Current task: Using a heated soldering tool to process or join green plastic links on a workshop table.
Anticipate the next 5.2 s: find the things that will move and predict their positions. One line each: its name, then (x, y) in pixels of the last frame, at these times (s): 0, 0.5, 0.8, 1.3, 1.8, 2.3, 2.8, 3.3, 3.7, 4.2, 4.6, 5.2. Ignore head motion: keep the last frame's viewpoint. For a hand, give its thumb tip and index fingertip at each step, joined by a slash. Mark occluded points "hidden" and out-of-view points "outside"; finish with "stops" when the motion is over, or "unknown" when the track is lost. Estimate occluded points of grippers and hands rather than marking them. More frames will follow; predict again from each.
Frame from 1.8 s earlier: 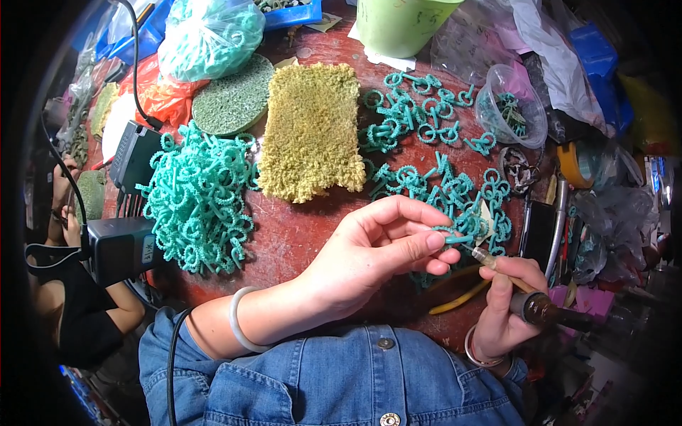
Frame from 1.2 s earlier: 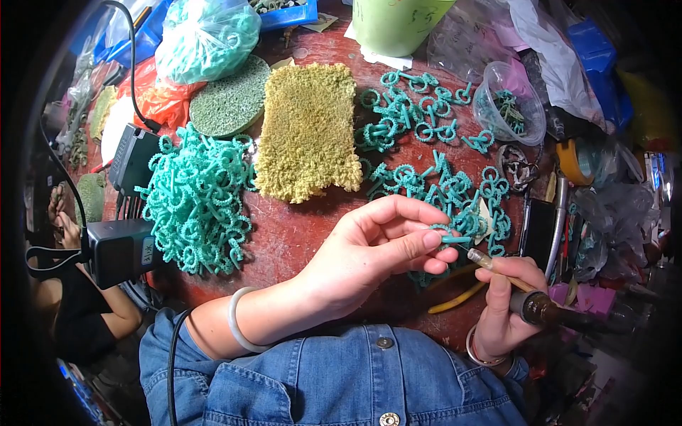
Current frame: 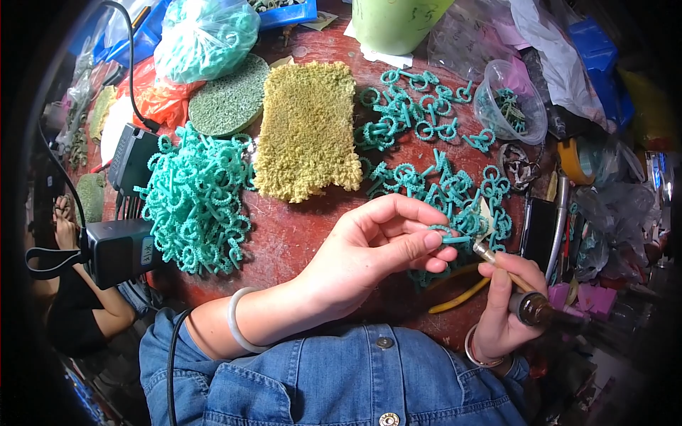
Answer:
soldering iron with dark handle: (537, 310) (537, 314) (540, 310) (551, 304) (550, 305) (553, 303) (555, 301) (555, 302) (538, 299) (566, 302) (525, 267) (496, 256)
thin wooden-handled tool with metal tip: (517, 279) (513, 284) (516, 282) (522, 280) (520, 280) (522, 280) (523, 280) (525, 279) (522, 277) (532, 276) (536, 293) (524, 290)
green plastic ring link with stem: (445, 235) (443, 232) (443, 232) (443, 242) (444, 244) (445, 244) (445, 244) (444, 242) (449, 254) (446, 255) (425, 216) (422, 215)
left hand: (428, 239)/(439, 221) (428, 233)/(439, 218) (428, 235)/(439, 219) (431, 245)/(439, 224) (431, 246)/(440, 226) (432, 245)/(442, 229) (431, 246)/(442, 227) (431, 245)/(444, 227) (437, 256)/(450, 236) (437, 257)/(453, 234) (416, 226)/(429, 192) (414, 224)/(425, 188)
right hand: (495, 274)/(501, 255) (490, 273)/(498, 261) (493, 272)/(502, 258) (502, 274)/(505, 262) (501, 274)/(504, 262) (502, 275)/(505, 263) (505, 275)/(509, 262) (501, 276)/(506, 262) (480, 274)/(505, 253) (522, 275)/(519, 261) (532, 289)/(518, 259) (494, 271)/(505, 257)

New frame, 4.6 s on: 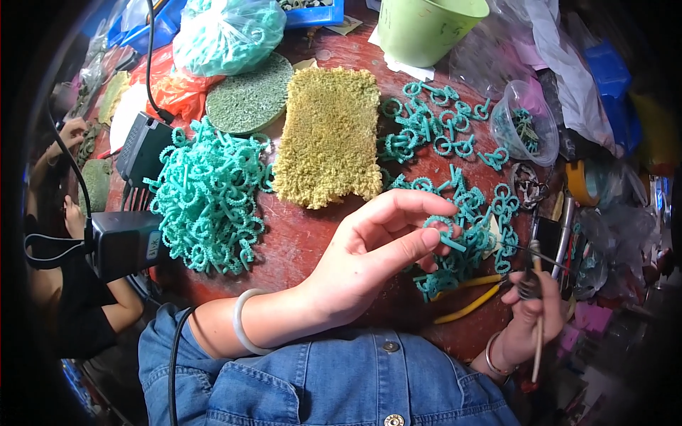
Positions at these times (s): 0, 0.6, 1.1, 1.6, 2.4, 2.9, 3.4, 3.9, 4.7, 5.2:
soldering iron with dark handle: (530, 283) (502, 271) (500, 270) (515, 271) (525, 290) (525, 290) (521, 287) (518, 284) (534, 258) (508, 259)
thin wooden-handled tool with metal tip: (538, 309) (526, 305) (525, 305) (531, 303) (523, 309) (523, 310) (520, 309) (518, 307) (529, 291) (516, 293)
green plastic ring link with stem: (441, 231) (438, 230) (439, 230) (444, 235) (463, 269) (462, 270) (462, 277) (461, 275) hidden hidden
left hand: (433, 240)/(446, 208) (431, 238)/(443, 204) (431, 239)/(443, 205) (437, 244)/(450, 214) (447, 288)/(466, 252) (444, 285)/(464, 251) (446, 294)/(467, 253) (446, 295)/(466, 255) (429, 246)/(428, 242) (443, 270)/(443, 255)
right hand: (536, 305)/(522, 275) (500, 286)/(510, 273) (498, 286)/(508, 273) (501, 287)/(511, 275) (475, 288)/(508, 278) (475, 289)/(506, 278) (476, 289)/(504, 276) (481, 285)/(501, 275) (500, 258)/(511, 252) (466, 280)/(495, 260)

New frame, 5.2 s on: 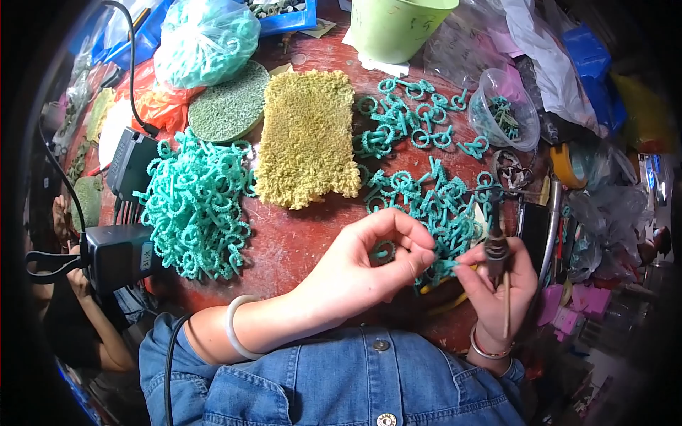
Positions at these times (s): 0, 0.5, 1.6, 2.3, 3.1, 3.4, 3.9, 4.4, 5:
soldering iron with dark handle: (496, 246) (509, 265) (526, 263) (509, 259) (519, 264) (498, 279) (498, 285) (507, 274) (483, 258)
thin wooden-handled tool with metal tip: (506, 279) (508, 293) (517, 287) (510, 286) (516, 288) (500, 298) (499, 301) (508, 293) (508, 286)
green plastic ring link with stem: (438, 266) (445, 274) (459, 265) (452, 274) (444, 263) (443, 260) (438, 261) (447, 255) (406, 192)
green plastic ring link with stem: (382, 252) hidden (398, 266) (391, 265) (395, 263) (396, 261) (396, 265) (392, 259) (372, 235)
left hand: (428, 261)/(427, 246) (437, 292)/(451, 261) (441, 288)/(453, 248) (435, 276)/(439, 262) (433, 280)/(452, 247) (433, 278)/(450, 241) (437, 279)/(452, 247) (437, 278)/(450, 233) (393, 199)/(410, 168)
right hand: (455, 270)/(482, 248) (454, 278)/(486, 260) (465, 276)/(498, 264) (461, 276)/(489, 258) (464, 278)/(497, 261) (438, 291)/(480, 267) (447, 288)/(481, 271) (461, 283)/(488, 263) (471, 275)/(489, 256)

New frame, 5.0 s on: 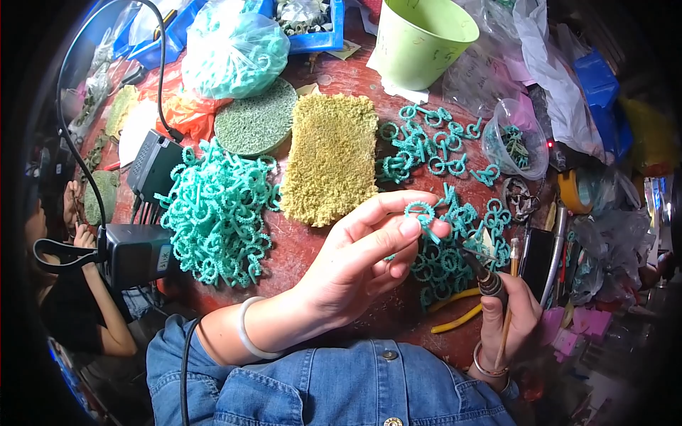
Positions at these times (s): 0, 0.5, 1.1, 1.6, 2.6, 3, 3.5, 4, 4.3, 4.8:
soldering iron with dark handle: (487, 280) (489, 276) (485, 276) (484, 275) (500, 282) (496, 281) (505, 290) (508, 291) stops
green plastic ring link with stem: (421, 217) (434, 239) (440, 245) (439, 245) (441, 249) (442, 251) (454, 277) stops
green plastic ring link with stem: (388, 256) (386, 256) (389, 259) (388, 259) (393, 262) (395, 264) (408, 282) stops
left hand: (409, 224)/(424, 195) (430, 261)/(434, 218) (436, 274)/(441, 230) (436, 274)/(439, 228) (436, 273)/(445, 232) (440, 274)/(449, 232) (444, 294)/(460, 257) (445, 296)/(460, 260) (447, 296)/(462, 262) (446, 302)/(461, 263)
right hand: (476, 295)/(493, 278) (480, 293)/(498, 275) (473, 292)/(495, 275) (471, 291)/(493, 276) (486, 298)/(497, 281) (483, 296)/(496, 280) (456, 303)/(488, 281) (459, 300)/(490, 283) stops

